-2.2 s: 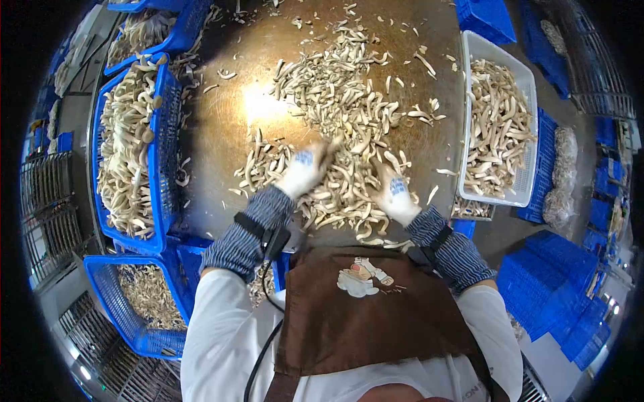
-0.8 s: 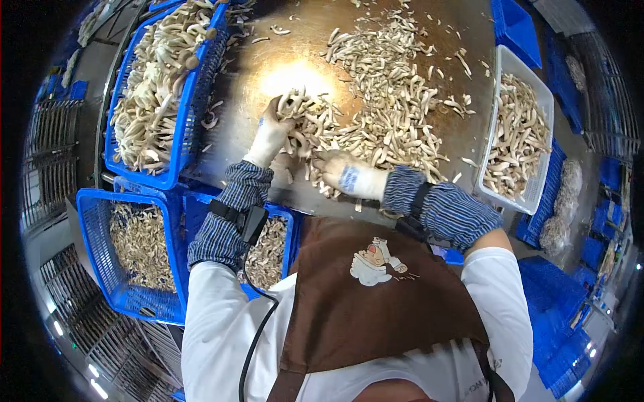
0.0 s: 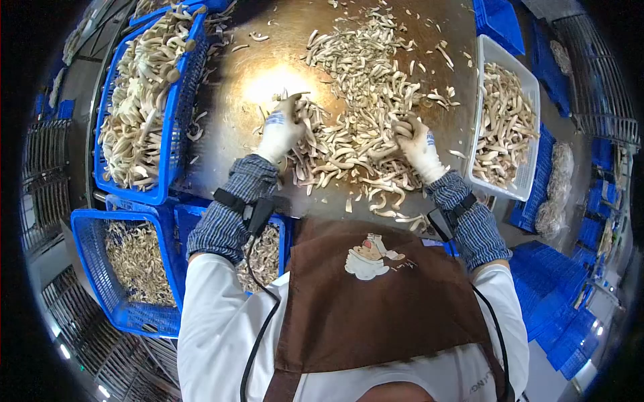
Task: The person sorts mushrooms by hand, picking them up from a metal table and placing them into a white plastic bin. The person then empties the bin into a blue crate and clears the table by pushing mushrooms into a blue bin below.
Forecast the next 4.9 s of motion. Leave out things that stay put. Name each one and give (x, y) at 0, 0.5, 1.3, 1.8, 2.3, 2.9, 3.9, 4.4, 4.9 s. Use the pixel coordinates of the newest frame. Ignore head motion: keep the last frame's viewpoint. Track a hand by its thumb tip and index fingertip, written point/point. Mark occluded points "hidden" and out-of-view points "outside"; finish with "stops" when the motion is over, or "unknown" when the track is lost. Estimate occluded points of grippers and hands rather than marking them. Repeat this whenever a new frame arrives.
pile of loose mushrooms: (357, 121) (350, 119) (356, 114) (370, 111) (381, 110) (366, 125) (365, 123) (366, 126) (371, 111)
handful of mushrooms: (401, 129) (400, 132) (398, 137) (355, 132) (399, 130) (516, 135) hidden hidden hidden
left hand: (304, 117)/(298, 96) (253, 113)/(243, 95) (277, 124)/(270, 117) (340, 95)/(351, 101) (374, 91)/(370, 80) (293, 129)/(283, 123) (334, 128)/(318, 120) (359, 193)/(361, 187) (387, 177)/(391, 158)
right hand: (396, 139)/(394, 122) (337, 161)/(337, 154) (384, 141)/(395, 118) (363, 119)/(354, 123) (395, 130)/(391, 125) (512, 125)/(515, 134) (384, 177)/(385, 171) (440, 179)/(443, 171) (424, 177)/(426, 162)

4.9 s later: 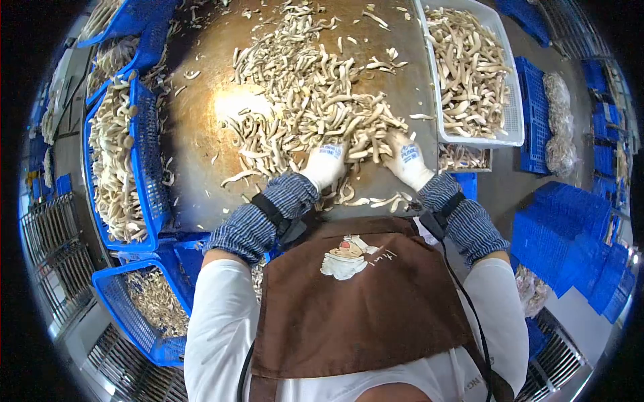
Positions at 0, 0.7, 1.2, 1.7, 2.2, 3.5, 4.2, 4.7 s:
pile of loose mushrooms: (307, 106) (313, 110) (325, 92) (323, 98) (299, 97) (282, 117) (299, 123) (304, 117)
handful of mushrooms: hidden (379, 145) (415, 130) (473, 106) hidden hidden hidden hidden
handful of mushrooms: hidden hidden hidden hidden hidden (304, 152) (382, 109) (360, 109)
left hand: (345, 165)/(345, 144) (341, 122)/(333, 113) (340, 109)/(339, 102) (347, 62)/(332, 55) (288, 120)/(285, 107) (245, 138)/(249, 133) (241, 184)/(241, 171) (267, 151)/(259, 140)
right hand: (385, 154)/(382, 138) (375, 167)/(378, 153) (409, 138)/(412, 129) (460, 98)/(474, 91) (325, 117)/(328, 88) (299, 162)/(300, 145) (374, 110)/(379, 101) (356, 113)/(362, 99)

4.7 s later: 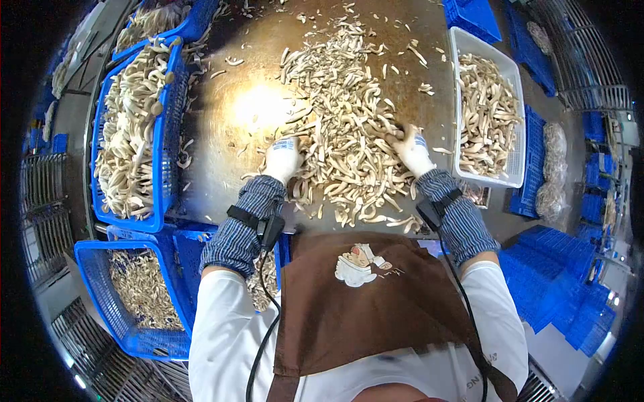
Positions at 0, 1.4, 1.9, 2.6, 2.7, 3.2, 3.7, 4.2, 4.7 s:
pile of loose mushrooms: (344, 131) (370, 123) (353, 123) (356, 119) (358, 117) (352, 123) (353, 128) (357, 133) (351, 131)
handful of mushrooms: (396, 134) (509, 97) hidden hidden hidden hidden hidden hidden hidden
handful of mushrooms: hidden hidden hidden (403, 139) (413, 134) (396, 158) (434, 172) (424, 163) (392, 166)
left hand: (301, 155)/(294, 142) (351, 99)/(340, 84) (326, 151)/(319, 136) (356, 157)/(357, 148) (359, 156)/(354, 142) (337, 144)/(333, 133) (334, 176)/(339, 159) (317, 148)/(321, 125) (326, 153)/(323, 148)
right hand: (392, 137)/(399, 125) (508, 95)/(514, 93) (419, 52)/(427, 44) (401, 148)/(405, 135) (410, 138)/(414, 130) (395, 169)/(395, 160) (430, 178)/(434, 171) (423, 169)/(425, 161) (385, 177)/(395, 169)

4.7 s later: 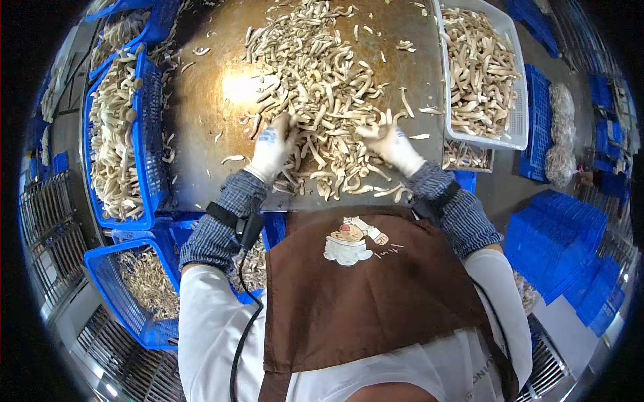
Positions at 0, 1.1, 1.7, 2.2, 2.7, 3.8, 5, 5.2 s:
pile of loose mushrooms: (320, 100) (320, 110) (316, 103) (312, 100) (307, 94) (318, 89) (309, 100) (309, 97)
handful of mushrooms: hidden hidden (395, 135) (375, 110) (331, 123) (505, 51) hidden hidden
left hand: (294, 128)/(291, 122) (281, 188)/(285, 170) (282, 171)/(284, 153) (304, 173)/(297, 163) (295, 171)/(296, 157) (294, 122)/(266, 107) (262, 131)/(251, 116) (277, 140)/(274, 130)
right hand: (364, 144)/(377, 135) (442, 140)/(449, 124) (389, 136)/(395, 134) (372, 116)/(374, 106) (333, 132)/(333, 118) (514, 39)/(508, 37) (338, 152)/(330, 134) (336, 136)/(334, 126)

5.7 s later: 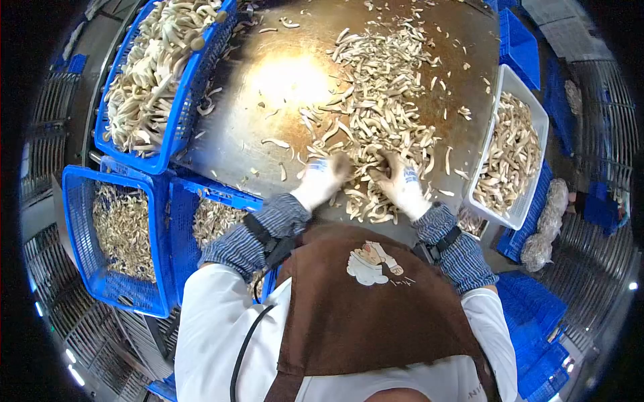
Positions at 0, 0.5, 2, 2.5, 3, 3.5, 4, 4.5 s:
handful of mushrooms: (380, 164) (510, 178) hidden hidden hidden hidden hidden hidden
handful of mushrooms: hidden hidden hidden (424, 133) (424, 119) (410, 112) (409, 145) (408, 142)
left hand: (347, 166)/(343, 157) (325, 126)/(311, 103) (375, 134)/(362, 103) (332, 178)/(328, 144) (361, 124)/(350, 116) (350, 103)/(341, 103) (393, 157)/(392, 141) (346, 150)/(348, 127)
right hand: (373, 172)/(384, 154) (522, 169)/(509, 163) (388, 149)/(392, 122) (420, 136)/(431, 135) (423, 126)/(426, 118) (407, 117)/(412, 105) (398, 150)/(399, 142) (408, 153)/(413, 145)

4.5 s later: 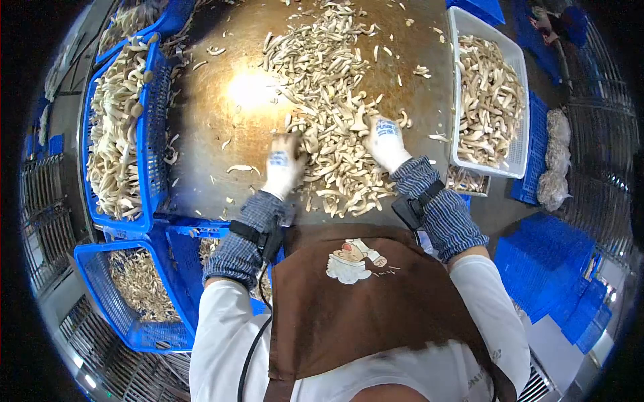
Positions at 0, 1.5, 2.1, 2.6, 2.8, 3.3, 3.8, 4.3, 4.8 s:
pile of loose mushrooms: (330, 119) (333, 125) (338, 121) (341, 133) (357, 191) (350, 173) (336, 129) (348, 132) (322, 111)
handful of mushrooms: (364, 125) (432, 140) (407, 149) (404, 129) (439, 143) (481, 145) (509, 147) hidden hidden
left hand: (303, 154)/(297, 131) (281, 158)/(277, 156) (282, 145)/(276, 138) (372, 114)/(373, 96) (436, 144)/(438, 132) (406, 137)/(416, 126) (353, 109)/(358, 93) (332, 91)/(325, 74) (256, 55)/(252, 48)
right hand: (366, 136)/(370, 126) (416, 143)/(416, 141) (403, 159)/(405, 158) (402, 156)/(404, 154) (425, 150)/(426, 149) (455, 198)/(450, 192) (518, 145)/(513, 150) (481, 149)/(500, 143) (399, 54)/(416, 44)

